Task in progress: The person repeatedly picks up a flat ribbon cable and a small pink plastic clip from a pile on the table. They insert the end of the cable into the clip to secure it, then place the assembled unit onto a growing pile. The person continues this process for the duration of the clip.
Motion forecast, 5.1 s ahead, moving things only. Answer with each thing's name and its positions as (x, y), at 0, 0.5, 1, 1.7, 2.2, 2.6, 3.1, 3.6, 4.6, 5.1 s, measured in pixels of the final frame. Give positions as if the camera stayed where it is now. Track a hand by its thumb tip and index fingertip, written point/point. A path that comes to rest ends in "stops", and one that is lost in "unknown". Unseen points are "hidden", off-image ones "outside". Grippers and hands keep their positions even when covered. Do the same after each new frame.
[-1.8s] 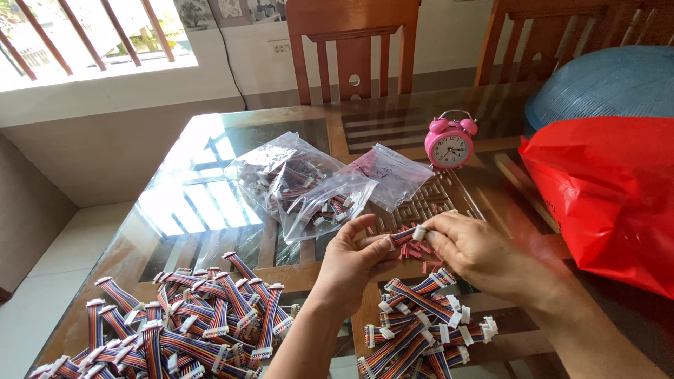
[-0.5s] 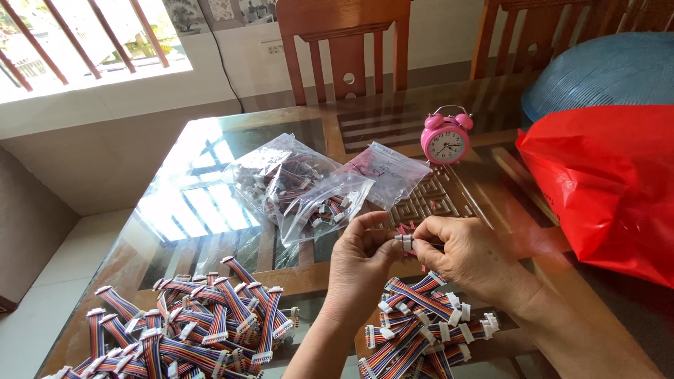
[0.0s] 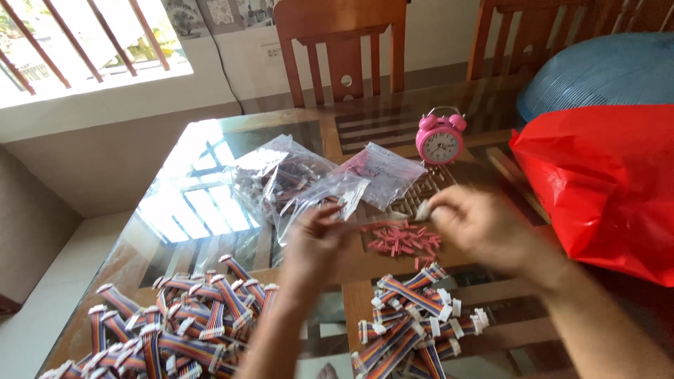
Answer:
multicolored ribbon cable: (366, 225) (263, 290) stops
ribbon cable with white socket: (436, 213) (436, 284) (462, 220) (433, 229) (416, 247) (418, 232) (432, 225) (425, 227) (419, 235) (415, 241)
multicolored ribbon cable: (413, 296) (413, 299) (433, 213) (362, 197) (358, 199) (365, 203) (375, 208) (383, 235) (385, 245) (383, 252)
small pink plastic clip: hidden hidden hidden hidden hidden (406, 243) (415, 239) (400, 226) (392, 229) (390, 232)
left hand: (347, 231)/(342, 207) (218, 249)/(221, 235) (405, 251)/(416, 246) (349, 222)/(353, 216) (345, 224)/(348, 217) (350, 226)/(353, 220) (359, 231)/(363, 223) (379, 235)/(383, 231) (397, 239)/(401, 241) (393, 239)/(396, 250)
right hand: (436, 219)/(427, 216) (390, 298)/(425, 288) (431, 202)/(435, 212) (426, 233)/(418, 229) (409, 252)/(419, 253) (409, 242)/(414, 239) (412, 236)/(411, 233) (401, 233)/(396, 219) (401, 246)/(389, 232) (399, 254)/(390, 233)

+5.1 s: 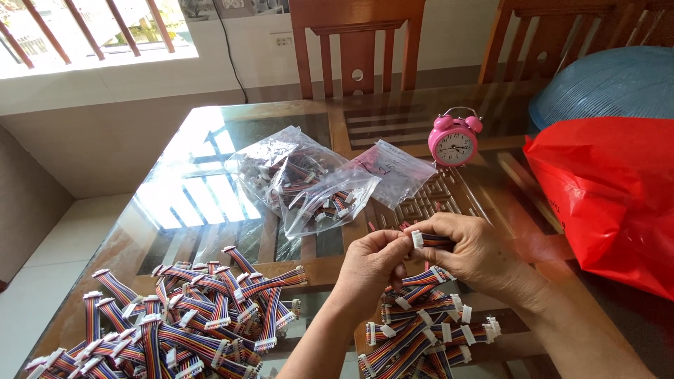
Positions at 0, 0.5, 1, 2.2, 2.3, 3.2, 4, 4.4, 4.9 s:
ribbon cable with white socket: (433, 241) (442, 241) (442, 248) (443, 221) (435, 232) (428, 245) (469, 207) (427, 252) (427, 261)
multicolored ribbon cable: (400, 251) (400, 247) (401, 251) (408, 233) (405, 235) (400, 245) (388, 210) (238, 278) (238, 278)
left hand: (410, 238)/(413, 249) (410, 248)/(398, 221) (415, 250)/(402, 226) (400, 238)/(399, 231) (402, 239)/(403, 231) (407, 241)/(410, 237) (354, 213)/(357, 207) (213, 240)/(197, 224) (384, 236)/(392, 226)
right hand: (415, 254)/(407, 232) (419, 255)/(414, 240) (426, 261)/(411, 240) (443, 222)/(431, 229) (433, 234)/(432, 245) (423, 242)/(427, 254) (453, 222)/(448, 204) (427, 256)/(424, 259) (411, 276)/(416, 270)

